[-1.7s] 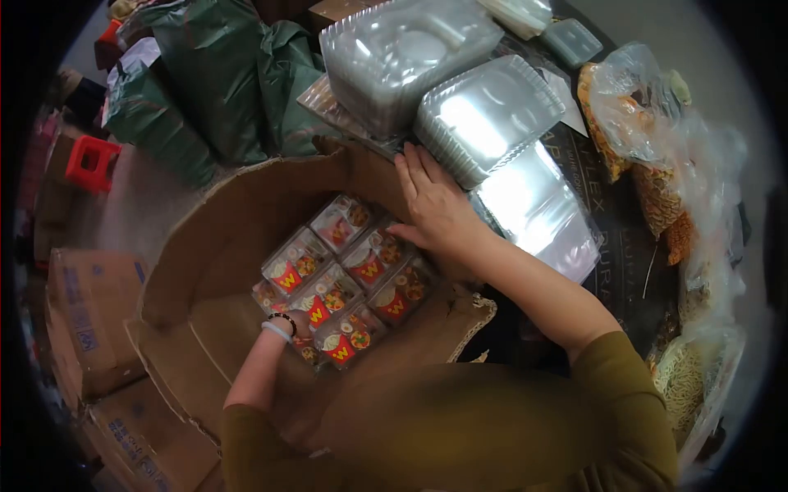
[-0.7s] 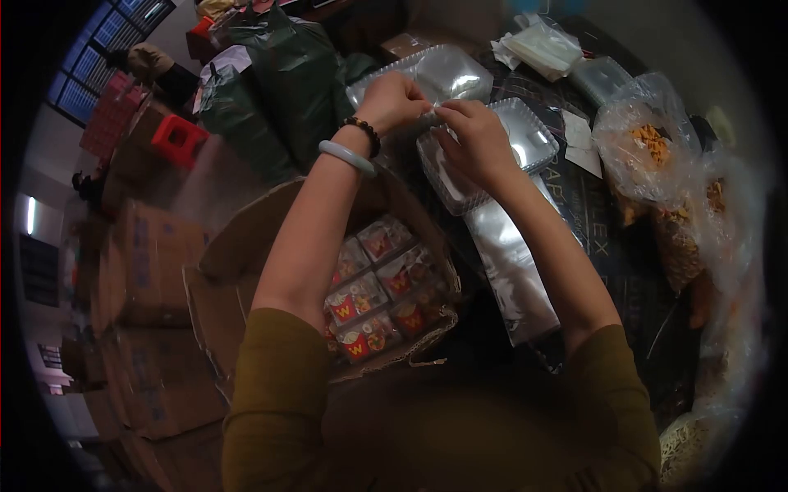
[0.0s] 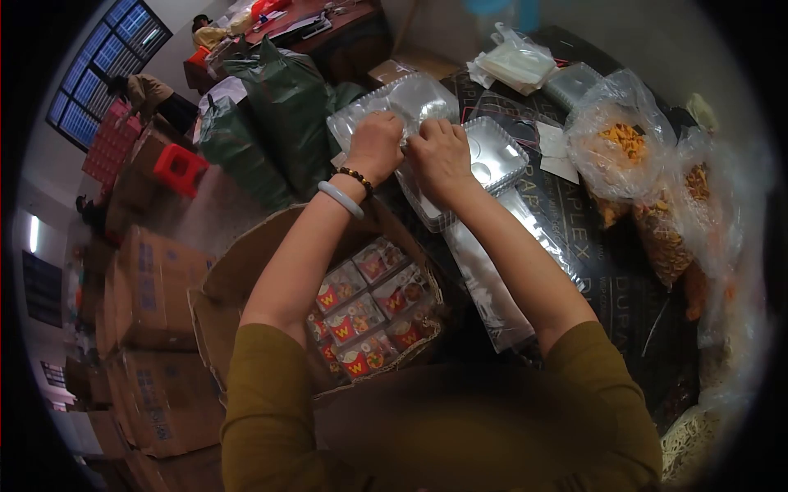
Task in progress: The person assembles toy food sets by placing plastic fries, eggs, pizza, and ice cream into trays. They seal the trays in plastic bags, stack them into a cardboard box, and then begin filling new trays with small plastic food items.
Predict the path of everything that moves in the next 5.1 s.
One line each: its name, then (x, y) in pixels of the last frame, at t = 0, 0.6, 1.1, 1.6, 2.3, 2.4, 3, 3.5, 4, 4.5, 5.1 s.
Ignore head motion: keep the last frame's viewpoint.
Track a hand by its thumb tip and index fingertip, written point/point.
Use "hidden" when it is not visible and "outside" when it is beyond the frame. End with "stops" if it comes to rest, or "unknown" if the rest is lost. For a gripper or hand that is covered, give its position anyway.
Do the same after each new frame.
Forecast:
clear plastic compartment tray: hidden hidden hidden (384, 85) (608, 334) (608, 344) (586, 324) (580, 314) (586, 307) (608, 322) (642, 352)
left hand: (398, 134)/(395, 134) (392, 135)/(390, 132) (408, 147)/(409, 142) (371, 97)/(376, 99) (609, 390)/(611, 345) (610, 392)/(611, 348) (585, 357)/(582, 316) (580, 340)/(577, 301) (590, 342)/(592, 303) (617, 354)/(621, 316) (647, 362)/(661, 336)
right hand: (412, 150)/(416, 148) (419, 149)/(418, 148) (419, 147)/(420, 144) (439, 130)/(439, 131) (625, 350)/(608, 326) (617, 361)/(603, 337) (599, 344)/(586, 322) (589, 337)/(577, 316) (599, 340)/(590, 317) (620, 354)/(612, 331) (652, 381)/(655, 379)

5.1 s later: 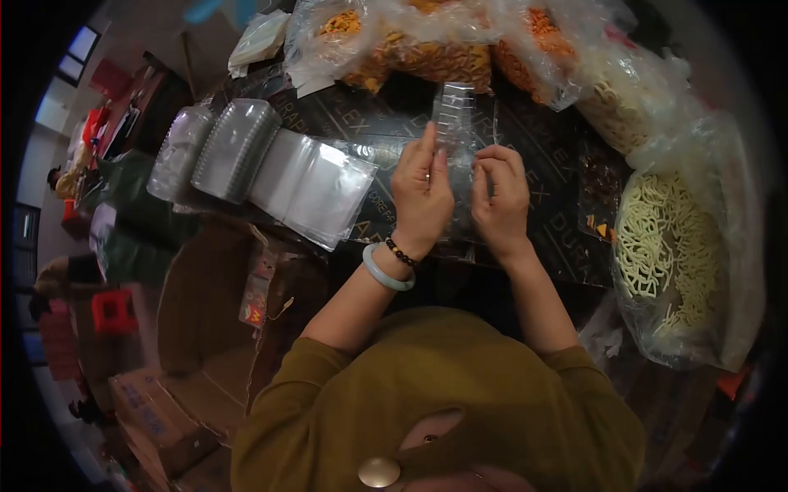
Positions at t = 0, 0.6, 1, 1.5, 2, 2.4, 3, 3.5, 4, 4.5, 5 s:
clear plastic compartment tray: (458, 154) (490, 164) (490, 164) (493, 165) (521, 151) stops
clear plastic compartment tray: (454, 148) (445, 161) (419, 172) (422, 198) (478, 184) (478, 184) (478, 184) (478, 184) (478, 184) (477, 202) (497, 178)
clear plastic compartment tray: (452, 148) (440, 159) (411, 163) (356, 180) (378, 169) (379, 165) (394, 154) (391, 159) (382, 118) (377, 124) (370, 113)
clear plastic compartment tray: (449, 148) (439, 161) (412, 171) (353, 190) (368, 174) (370, 168) (379, 159) (378, 186) (337, 189) (386, 207) (386, 207)
left hand: (443, 153)/(432, 121) (434, 147)/(434, 124) (410, 165)/(400, 135) (346, 164)/(340, 147) (363, 153)/(362, 130) (366, 149)/(359, 125) (387, 164)/(382, 127) (384, 168)/(386, 163) (346, 158)/(359, 153) (377, 152)/(371, 131) (377, 132)/(372, 136)
right hand: (477, 167)/(478, 163) (457, 165)/(444, 154) (429, 173)/(424, 163) (434, 169)/(450, 142) (383, 166)/(372, 153) (382, 168)/(376, 157) (400, 190)/(395, 175) (404, 162)/(399, 157) (407, 89)/(406, 92) (490, 169)/(492, 147) (508, 140)/(509, 134)

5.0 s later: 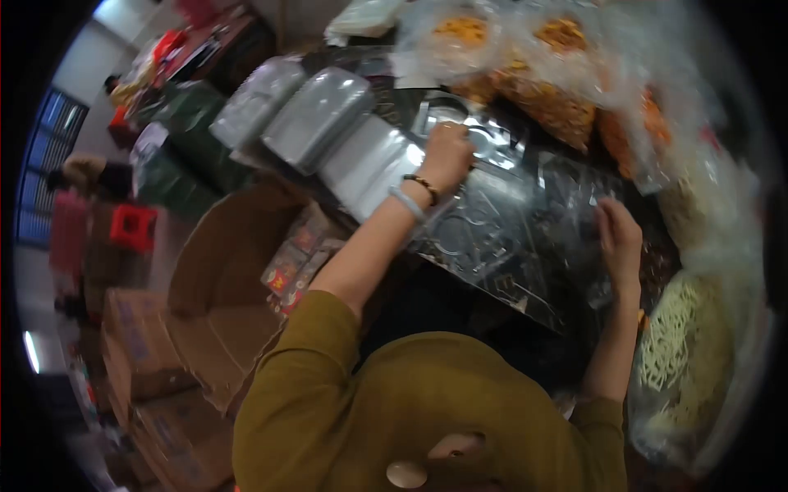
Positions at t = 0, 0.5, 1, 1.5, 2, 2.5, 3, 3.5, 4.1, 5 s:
clear plastic compartment tray: (573, 197) (573, 197) (573, 197) (573, 197) (573, 197) (573, 197) (588, 201) (592, 195) stops
clear plastic compartment tray: (579, 246) (748, 345) hidden hidden (718, 333) (563, 253) (568, 262) (591, 268) (581, 260) (580, 258)
clear plastic compartment tray: (472, 132) (479, 133) (479, 133) (479, 133) (479, 133) (479, 133) (503, 154) (494, 146) stops
clear plastic compartment tray: (468, 234) (473, 236) (480, 221) stops
small brown toy food piece: hidden hidden hidden hidden hidden hidden hidden (646, 283) (607, 292) (603, 290)
left hand: (475, 155)/(469, 156) (471, 260)/(495, 209) (494, 237)/(504, 191) (504, 262)/(517, 208) (478, 252)/(495, 218) (492, 193)/(485, 155) (526, 208)/(521, 186) (573, 285)/(587, 265) (588, 299)/(614, 293) (588, 299)/(607, 291)

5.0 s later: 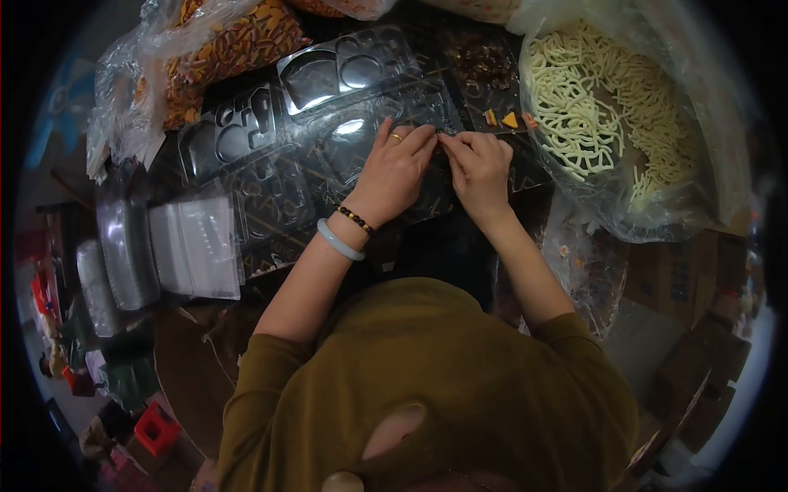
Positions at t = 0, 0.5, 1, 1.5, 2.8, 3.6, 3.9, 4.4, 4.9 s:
small brown toy food piece: hidden hidden (501, 74) (376, 65) (395, 72) hidden hidden hidden hidden
small brown toy food piece: hidden hidden hidden hidden (458, 46) (345, 77) (247, 144) (253, 139) (258, 137)
left hand: (422, 163)/(435, 137) (430, 168)/(445, 136) (417, 121)/(420, 83) (368, 64)/(367, 59) (374, 85)/(397, 76) (223, 142)/(223, 133) (230, 154)/(234, 139) (233, 143)/(231, 137) (249, 146)/(245, 135)
right hand: (448, 148)/(446, 142) (507, 83)/(514, 74) (504, 74)/(500, 67) (406, 63)/(406, 60) (471, 47)/(463, 35) (355, 85)/(350, 74) (256, 138)/(247, 130) (247, 133)/(251, 126) (257, 126)/(258, 124)

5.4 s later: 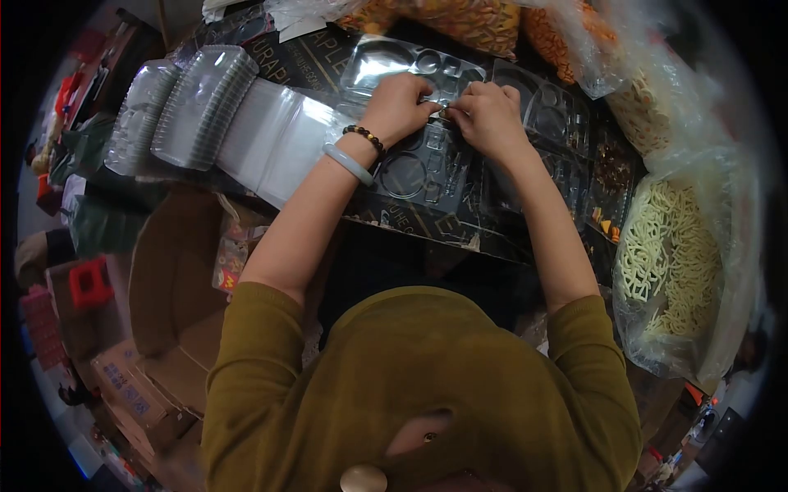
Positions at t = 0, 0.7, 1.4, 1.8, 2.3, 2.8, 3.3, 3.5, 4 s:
small brown toy food piece: (442, 112) (445, 111) hidden hidden hidden (441, 84) stops
small brown toy food piece: hidden hidden hidden (619, 186) (637, 183) (442, 192) (437, 195) (444, 202) hidden
small orange toy food piece: hidden hidden hidden hidden hidden hidden hidden (630, 249) (618, 234)
left hand: (436, 107)/(427, 93) (444, 109)/(430, 93) (443, 108)/(425, 98) (445, 106)/(441, 101) (441, 98)/(440, 92) (418, 182)/(417, 174) (429, 201)/(439, 185) (433, 212)/(448, 185) (458, 211)/(463, 167)
right hand: (456, 113)/(459, 112) (459, 112)/(460, 112) (544, 141)/(544, 135) (621, 186)/(623, 183) (637, 183)/(636, 179) (450, 190)/(447, 179) (441, 211)/(446, 191) (464, 215)/(473, 190) (617, 234)/(620, 225)

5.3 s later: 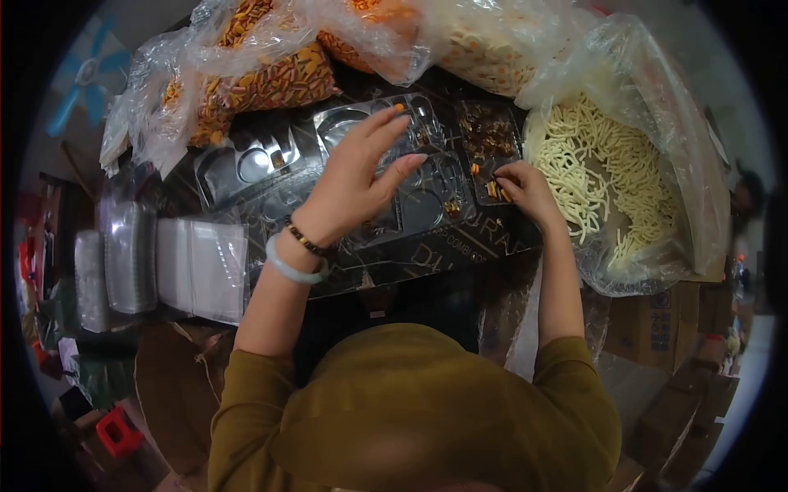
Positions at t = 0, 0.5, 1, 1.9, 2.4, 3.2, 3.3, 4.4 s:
small orange toy food piece: (497, 184) (463, 127) hidden hidden hidden hidden hidden hidden
right hand: (502, 181)/(499, 170) (464, 128)/(468, 121) (403, 83)/(408, 82) (384, 30)/(373, 12) (367, 9)/(378, 20) outside outside (254, 139)/(254, 125)

